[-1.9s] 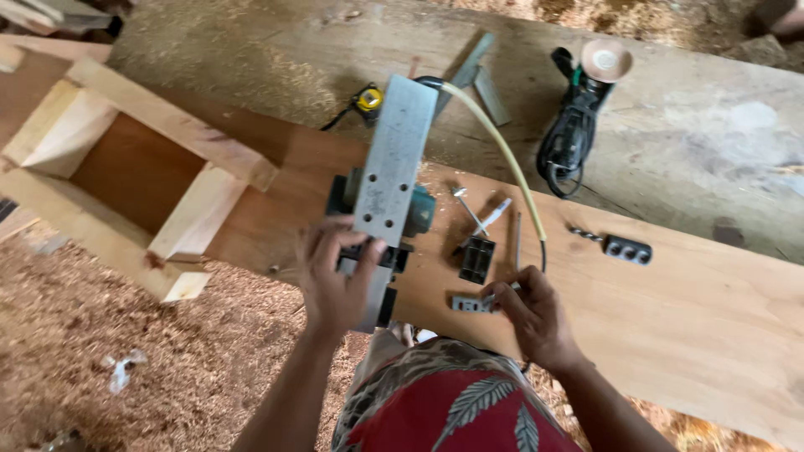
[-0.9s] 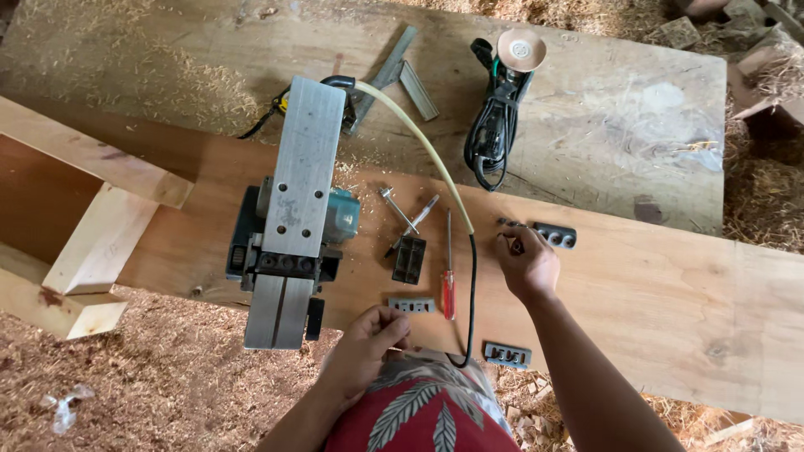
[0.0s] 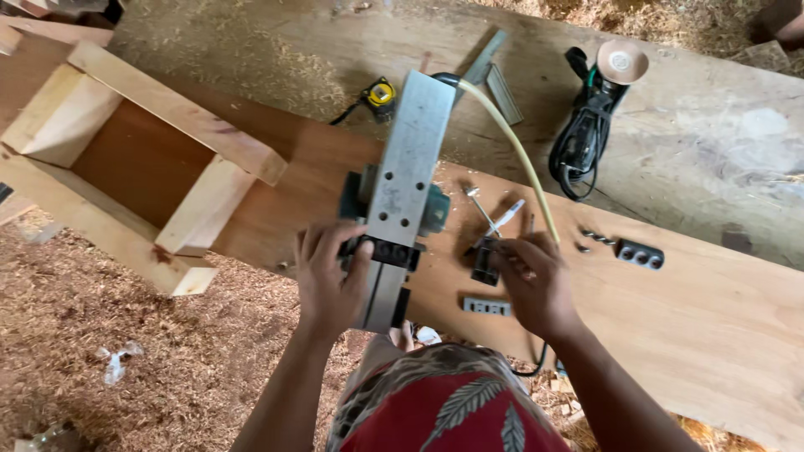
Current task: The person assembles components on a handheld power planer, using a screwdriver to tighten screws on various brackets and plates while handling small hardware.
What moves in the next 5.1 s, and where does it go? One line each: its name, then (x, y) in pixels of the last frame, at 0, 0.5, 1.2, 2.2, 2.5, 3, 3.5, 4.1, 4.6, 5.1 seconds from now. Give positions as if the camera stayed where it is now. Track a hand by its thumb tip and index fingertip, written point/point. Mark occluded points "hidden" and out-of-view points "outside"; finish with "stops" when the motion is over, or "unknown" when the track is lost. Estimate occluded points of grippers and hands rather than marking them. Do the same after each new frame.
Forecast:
small steel bolt: hidden hidden hidden hidden (352, 258) hidden hidden hidden hidden (385, 259)
left hand: (364, 245)/(362, 235) (357, 251)/(364, 234) (350, 249)/(352, 234) (370, 260)/(365, 243) (370, 270)/(368, 254) (371, 269)/(366, 256) (373, 271)/(367, 258) (372, 272)/(366, 256) (373, 273)/(368, 257) (373, 263)/(361, 252)
right hand: (499, 257)/(499, 244) (381, 251)/(389, 240) (366, 252)/(371, 244) (370, 250)/(391, 254) (348, 261)/(360, 247) (360, 261)/(377, 252) (363, 262)/(385, 256) (369, 259)/(384, 260) (371, 260)/(386, 259) (400, 255)/(397, 244)

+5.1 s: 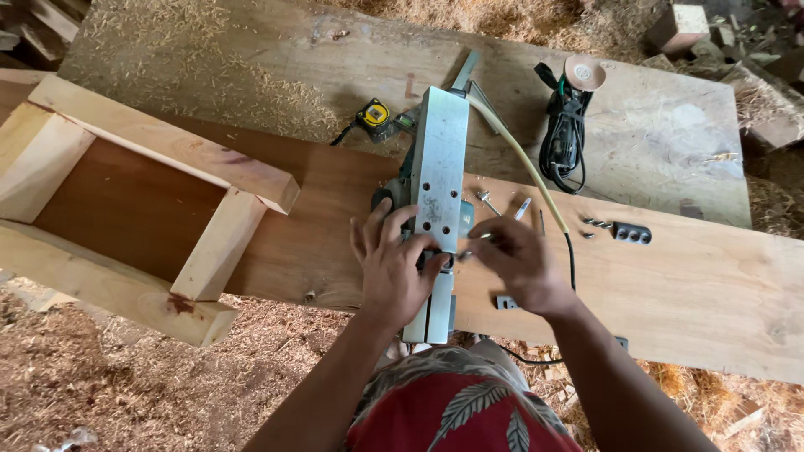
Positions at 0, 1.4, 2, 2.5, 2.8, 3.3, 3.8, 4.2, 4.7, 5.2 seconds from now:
small steel bolt: (465, 255) (590, 228) stops
left hand: (445, 262)/(433, 253) (530, 308)/(527, 309) (533, 311)/(525, 311) (491, 282)/(484, 276) (444, 257)/(440, 237) (437, 255)/(434, 238) (442, 263)/(435, 253) (443, 261)/(436, 253) (446, 265)/(435, 252) (446, 267)/(434, 252)
right hand: (479, 248)/(472, 240) (590, 234)/(593, 230) (588, 237)/(593, 231) (584, 259)/(580, 249) (487, 249)/(488, 242) (448, 245)/(471, 250) (453, 252)/(454, 246) (448, 250)/(468, 249) (448, 254)/(468, 254) (449, 256)/(470, 259)

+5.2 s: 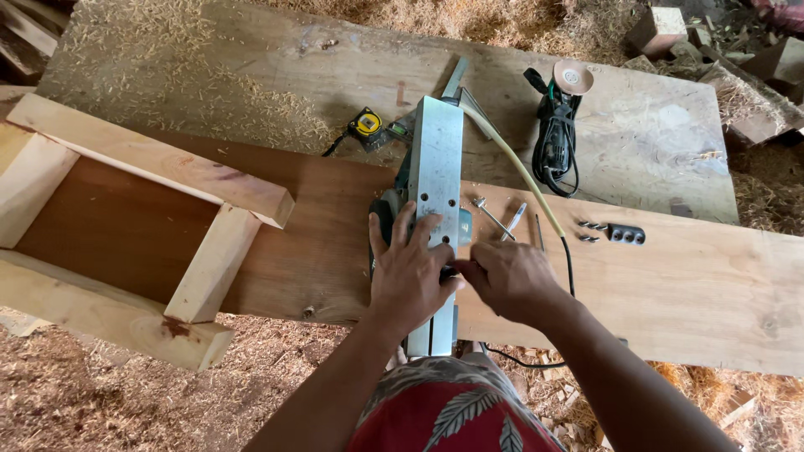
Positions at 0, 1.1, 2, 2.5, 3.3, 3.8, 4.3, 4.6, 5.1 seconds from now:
small steel bolt: hidden (464, 266) (475, 269) (559, 270) (620, 238) (601, 237) stops
black three-hole clamp plate: (470, 259) (470, 259) (470, 259) (470, 259) (470, 259) (470, 259) (470, 259) (470, 259) (443, 269)
left hand: (458, 282)/(444, 268) (456, 283)/(451, 265) (459, 279)/(452, 268) (504, 277)/(496, 272) (551, 329)/(541, 329) (544, 334)/(527, 332) (537, 332)/(522, 328) (452, 282)/(439, 271) (410, 267)/(382, 240)
right hand: (460, 272)/(480, 273) (465, 268)/(473, 255) (478, 272)/(479, 262) (538, 293)/(533, 276) (592, 246)/(596, 244) (579, 242)/(583, 239) (585, 249)/(589, 249) (511, 281)/(504, 281) (450, 273)/(450, 283)

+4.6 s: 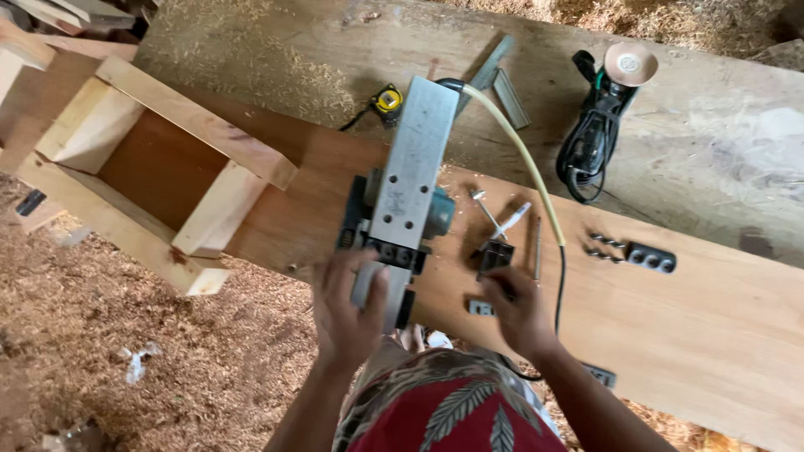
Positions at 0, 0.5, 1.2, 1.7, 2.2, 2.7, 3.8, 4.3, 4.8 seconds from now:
black three-hole clamp plate: (391, 254) (383, 258) (479, 311) (530, 349) (668, 307) (619, 266) (614, 257) stops
slotted planer blade with bracket: hidden hidden hidden (520, 366) (553, 370) (562, 372) (624, 359) stops
small shiny metal bit: hidden hidden hidden hidden hidden hidden hidden (647, 308) (625, 248)
left hand: (386, 272)/(376, 259) (361, 250)/(343, 220) (405, 285)/(411, 264) (517, 322)/(530, 341) (543, 363)/(545, 357) (551, 375)/(536, 357) (587, 369)/(584, 370) (565, 378)/(555, 371) (533, 369)/(524, 360)
right hand: (487, 284)/(484, 283) (418, 264)/(423, 273) (509, 321)/(512, 324) (546, 350)/(548, 336) (657, 291)/(652, 280) (617, 267)/(611, 252) (622, 376)/(625, 347) (649, 317)/(643, 302) (634, 257)/(626, 242)

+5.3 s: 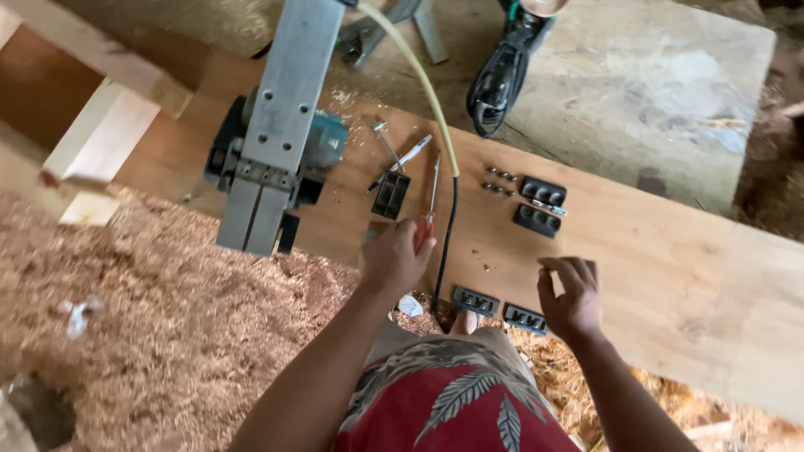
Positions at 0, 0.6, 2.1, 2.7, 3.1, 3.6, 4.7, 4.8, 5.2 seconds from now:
red-handled screwdriver: (428, 220) (393, 275) (569, 315) (536, 326) hidden hidden (578, 325) (576, 331) (562, 321)
left hand: (431, 241)/(414, 237) (401, 293)/(391, 294) (535, 323)/(531, 311) (526, 338)/(525, 328) (517, 331)/(516, 326) (512, 330)/(511, 326) (531, 326)/(532, 307) (530, 324)/(528, 311) (527, 318)/(523, 309)
right hand: (544, 271)/(543, 263) (454, 344)/(462, 322) (630, 351)/(597, 336) (489, 300)/(497, 306) (463, 304)/(487, 296) (443, 297)/(473, 299) (674, 356)/(618, 365) (675, 356)/(618, 366) (642, 352)/(592, 358)

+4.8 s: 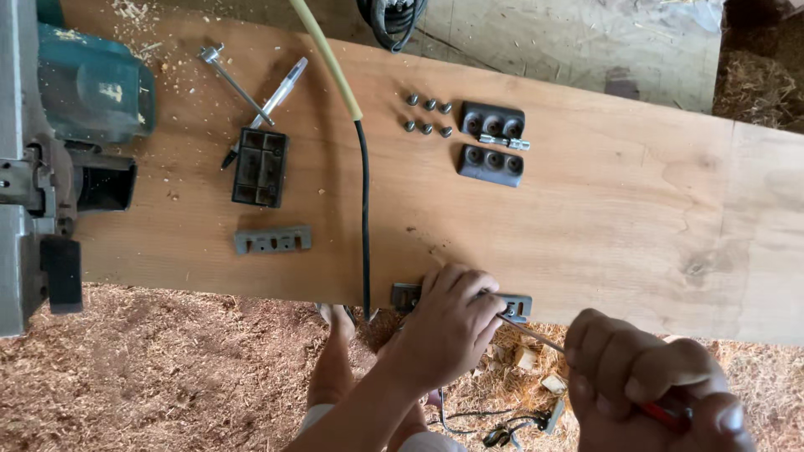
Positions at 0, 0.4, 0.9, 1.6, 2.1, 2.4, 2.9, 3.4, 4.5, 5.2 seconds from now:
slotted planer blade with bracket: (513, 308) (509, 308) (504, 310) (506, 309) (507, 301) (506, 293) (494, 288) stops
red-handled screwdriver: (584, 362) (566, 355) (521, 336) (508, 314) (574, 404) (669, 411) (592, 362) (535, 344) (447, 305) (528, 356)
left hand: (502, 324)/(496, 306) (497, 319)/(491, 306) (493, 322)/(489, 308) (484, 320)/(488, 313) (492, 311)/(488, 306) (513, 319)/(514, 285) (458, 303)/(452, 283) (457, 299)/(453, 288) (444, 300)/(442, 287) (436, 298)/(435, 285)
right hand: (741, 379)/(646, 394) (697, 387)/(608, 390) (635, 391)/(577, 403) (572, 385)/(553, 394) (639, 404)/(559, 403) (789, 429)/(638, 408) (709, 375)/(595, 356) (626, 351)/(546, 335) (510, 347)/(516, 377) (658, 356)/(534, 335)

